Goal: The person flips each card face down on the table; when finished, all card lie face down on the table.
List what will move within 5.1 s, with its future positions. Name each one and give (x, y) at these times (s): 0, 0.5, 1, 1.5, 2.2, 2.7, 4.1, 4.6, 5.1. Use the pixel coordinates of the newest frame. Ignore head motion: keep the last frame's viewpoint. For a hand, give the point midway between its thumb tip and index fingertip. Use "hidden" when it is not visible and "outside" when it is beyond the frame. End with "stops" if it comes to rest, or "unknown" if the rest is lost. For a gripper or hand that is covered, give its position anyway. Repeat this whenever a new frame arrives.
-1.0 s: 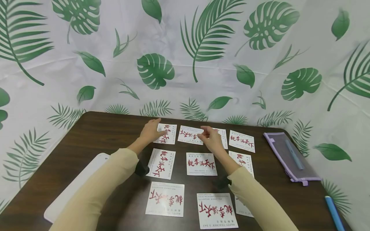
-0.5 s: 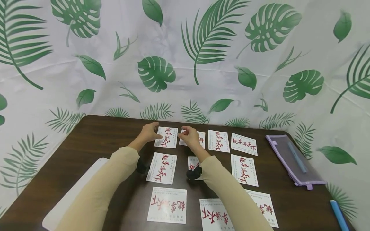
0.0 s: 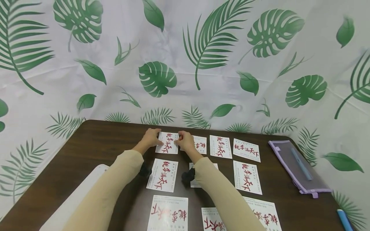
white card with red calligraphy: (168, 143) (167, 143) (166, 142) (170, 141) (169, 127) (168, 131) (160, 143) stops
left hand: (163, 136) (163, 138) (163, 137) (163, 131) (166, 119) (161, 130) (153, 141) (170, 133) (186, 138)
right hand: (178, 136) (179, 137) (179, 134) (182, 133) (172, 133) (179, 132) (171, 145) (200, 134) (206, 141)

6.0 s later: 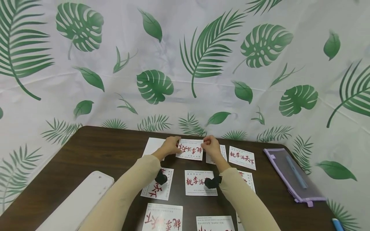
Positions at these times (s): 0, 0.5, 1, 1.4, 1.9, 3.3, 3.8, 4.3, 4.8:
white card with red calligraphy: (190, 150) (190, 148) (189, 138) (187, 134) (187, 136) (183, 151) stops
left hand: (183, 144) (180, 140) (181, 132) (186, 124) (177, 139) (180, 147) (204, 148) (209, 146) (210, 153)
right hand: (204, 143) (204, 140) (187, 144) (197, 135) (201, 139) (204, 147) (226, 146) stops

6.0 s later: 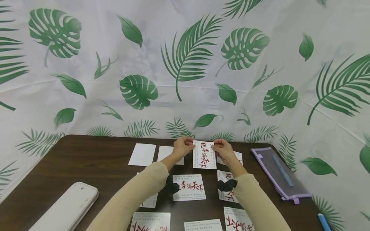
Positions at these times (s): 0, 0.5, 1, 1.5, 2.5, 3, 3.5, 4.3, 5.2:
white card with red calligraphy: (204, 155) (196, 140) (197, 141) (200, 143) (199, 156) stops
left hand: (196, 144) (190, 135) (194, 130) (192, 147) (191, 161) (194, 157) (213, 152) (221, 159) (220, 159)
right hand: (214, 144) (196, 147) (206, 140) (211, 144) (209, 157) (215, 152) (241, 154) (241, 157) (245, 149)

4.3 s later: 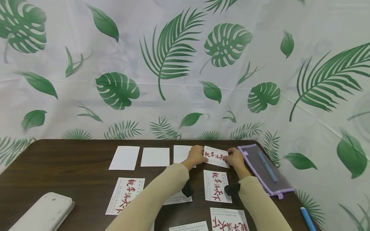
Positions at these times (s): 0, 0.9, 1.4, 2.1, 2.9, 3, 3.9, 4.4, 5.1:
white card with red calligraphy: (216, 157) (217, 154) (213, 155) (204, 141) (207, 141) (207, 142) (212, 155) stops
left hand: (207, 158) (207, 158) (202, 147) (197, 138) (196, 145) (197, 147) (203, 162) stops
right hand: (228, 155) (231, 147) (225, 147) (203, 150) (222, 143) (222, 144) (225, 157) stops

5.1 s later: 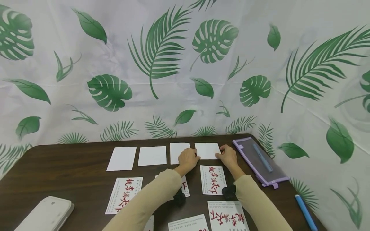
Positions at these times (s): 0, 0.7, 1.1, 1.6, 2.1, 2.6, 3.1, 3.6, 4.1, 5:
white card with red calligraphy: (124, 195) (124, 195) (124, 195) (124, 195) (124, 195) (121, 193) (120, 193) (123, 184) (129, 166) (130, 163)
left hand: (200, 157) (180, 151) (152, 159) (123, 175) (118, 181) (118, 180) (119, 179) (118, 166) (122, 155) (119, 162)
right hand: (220, 152) (196, 143) (166, 154) (142, 174) (140, 178) (140, 178) (141, 177) (142, 166) (131, 168) (144, 159)

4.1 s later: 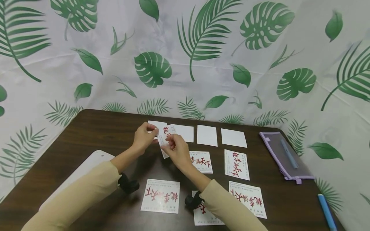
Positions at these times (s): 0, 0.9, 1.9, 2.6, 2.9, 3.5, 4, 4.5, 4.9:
white card with red calligraphy: (166, 140) (167, 138) (155, 157) stops
left hand: (159, 130) (156, 136) (147, 157) (147, 158) (147, 158) (178, 153) (186, 157) stops
right hand: (167, 142) (178, 137) (169, 159) (169, 160) (169, 159) (205, 151) (210, 156) (211, 155) (212, 152)

